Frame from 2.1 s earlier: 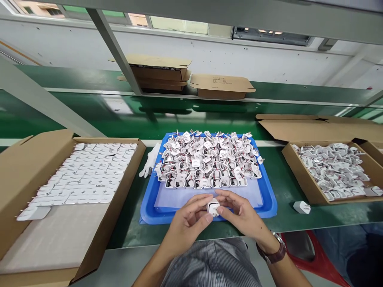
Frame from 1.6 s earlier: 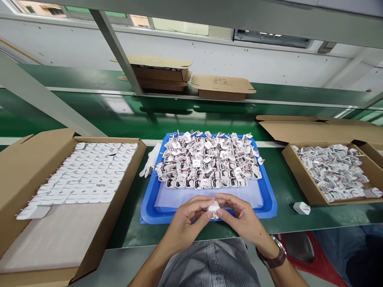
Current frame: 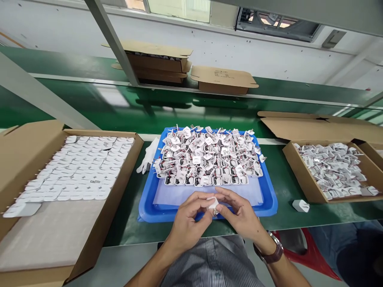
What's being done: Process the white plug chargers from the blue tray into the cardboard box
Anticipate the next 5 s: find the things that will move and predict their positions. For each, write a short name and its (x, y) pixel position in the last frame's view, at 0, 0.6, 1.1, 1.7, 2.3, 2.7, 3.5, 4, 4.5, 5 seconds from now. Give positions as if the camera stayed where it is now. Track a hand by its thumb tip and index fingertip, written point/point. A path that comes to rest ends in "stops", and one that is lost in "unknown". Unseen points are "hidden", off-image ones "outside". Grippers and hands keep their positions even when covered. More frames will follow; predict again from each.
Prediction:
left hand: (212, 209)/(219, 203) (213, 211)/(217, 199) (212, 214)/(217, 205) (211, 206)/(215, 198) (212, 204)/(214, 201) (210, 199)/(214, 195) (218, 218)/(219, 200) (213, 218)/(217, 203) (213, 219)/(216, 203) (213, 221)/(216, 204)
right hand: (217, 206)/(214, 188) (222, 211)/(216, 192) (218, 212)/(216, 188) (217, 203)/(215, 186) (217, 203)/(215, 183) (224, 203)/(219, 188) (226, 212)/(219, 204) (227, 203)/(220, 201) (227, 202)/(220, 199) (225, 206)/(219, 199)

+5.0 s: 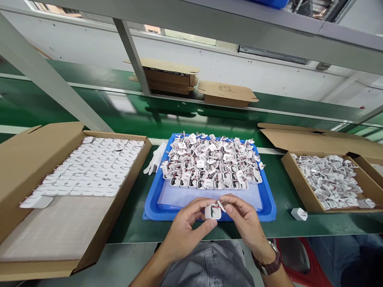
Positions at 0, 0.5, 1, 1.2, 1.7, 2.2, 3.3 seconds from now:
white plug charger: (214, 211) (214, 211) (216, 211) (216, 208) (211, 205) (211, 202) (211, 200)
left hand: (215, 219)/(218, 204) (215, 220)/(217, 203) (217, 218)/(220, 199) (216, 213)/(219, 198) (207, 210)/(214, 200) (207, 206)/(212, 197) (208, 204)/(214, 190)
right hand: (226, 206)/(220, 199) (224, 212)/(218, 204) (224, 213)/(216, 205) (222, 213)/(215, 204) (216, 209)/(211, 195) (214, 209)/(210, 190) (214, 205)/(213, 187)

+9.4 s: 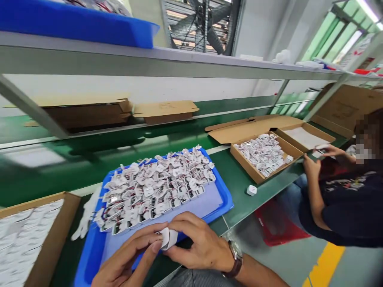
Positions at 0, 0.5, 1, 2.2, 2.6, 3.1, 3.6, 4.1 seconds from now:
white plug charger: (168, 238) (173, 234) (168, 244) (164, 246) (167, 240) stops
left hand: (154, 250)/(158, 245) (169, 241)/(171, 223) (169, 250)/(173, 230) (167, 242)/(166, 238) (165, 249)/(166, 233) (167, 248)/(169, 233) stops
right hand: (164, 253)/(159, 228) (174, 256)/(175, 215) (182, 250)/(172, 246) (178, 249)/(163, 251) (182, 242)/(169, 242) (178, 245)/(170, 229) (175, 241)/(166, 228) (174, 243)/(165, 226)

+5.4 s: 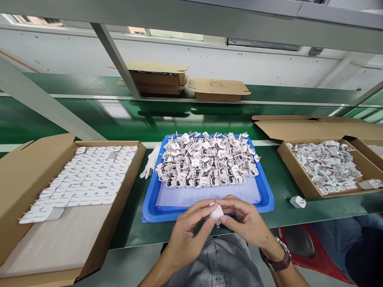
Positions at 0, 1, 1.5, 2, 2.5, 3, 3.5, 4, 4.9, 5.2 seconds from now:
white plug charger: (217, 213) (208, 207) (207, 203) (211, 206) (207, 201) (207, 201) (206, 204) (212, 208) (210, 207) (209, 206)
left hand: (212, 218)/(220, 207) (205, 209)/(208, 203) (203, 204)/(207, 196) (207, 207)/(213, 197) (207, 205)/(208, 200) (207, 205)/(208, 199) (206, 206)/(204, 203) (209, 214)/(212, 200) (208, 215)/(212, 200) (206, 211)/(211, 200)
right hand: (221, 218)/(214, 201) (211, 210)/(205, 196) (212, 217)/(209, 194) (217, 213)/(211, 205) (220, 209)/(216, 203) (224, 210)/(218, 205) (219, 218)/(219, 209) (225, 215)/(216, 208) (215, 212)/(210, 197) (214, 209)/(209, 196)

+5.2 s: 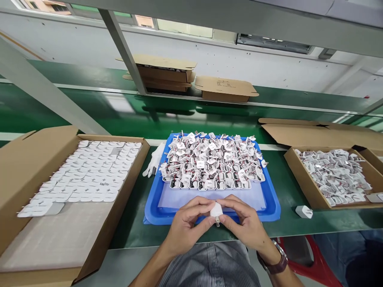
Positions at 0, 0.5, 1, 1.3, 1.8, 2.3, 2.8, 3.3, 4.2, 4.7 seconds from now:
left hand: (212, 218)/(218, 206) (213, 213)/(218, 207) (211, 212)/(217, 204) (211, 214)/(220, 204) (211, 214)/(218, 205) (211, 215)/(219, 205) (211, 213)/(217, 207) stops
right hand: (220, 216)/(215, 202) (219, 213)/(214, 199) (221, 214)/(216, 197) (220, 214)/(214, 197) (220, 212)/(215, 195) (220, 214)/(215, 197) (220, 212)/(213, 199) (219, 212)/(213, 197) (221, 209)/(215, 195) (219, 207)/(214, 197)

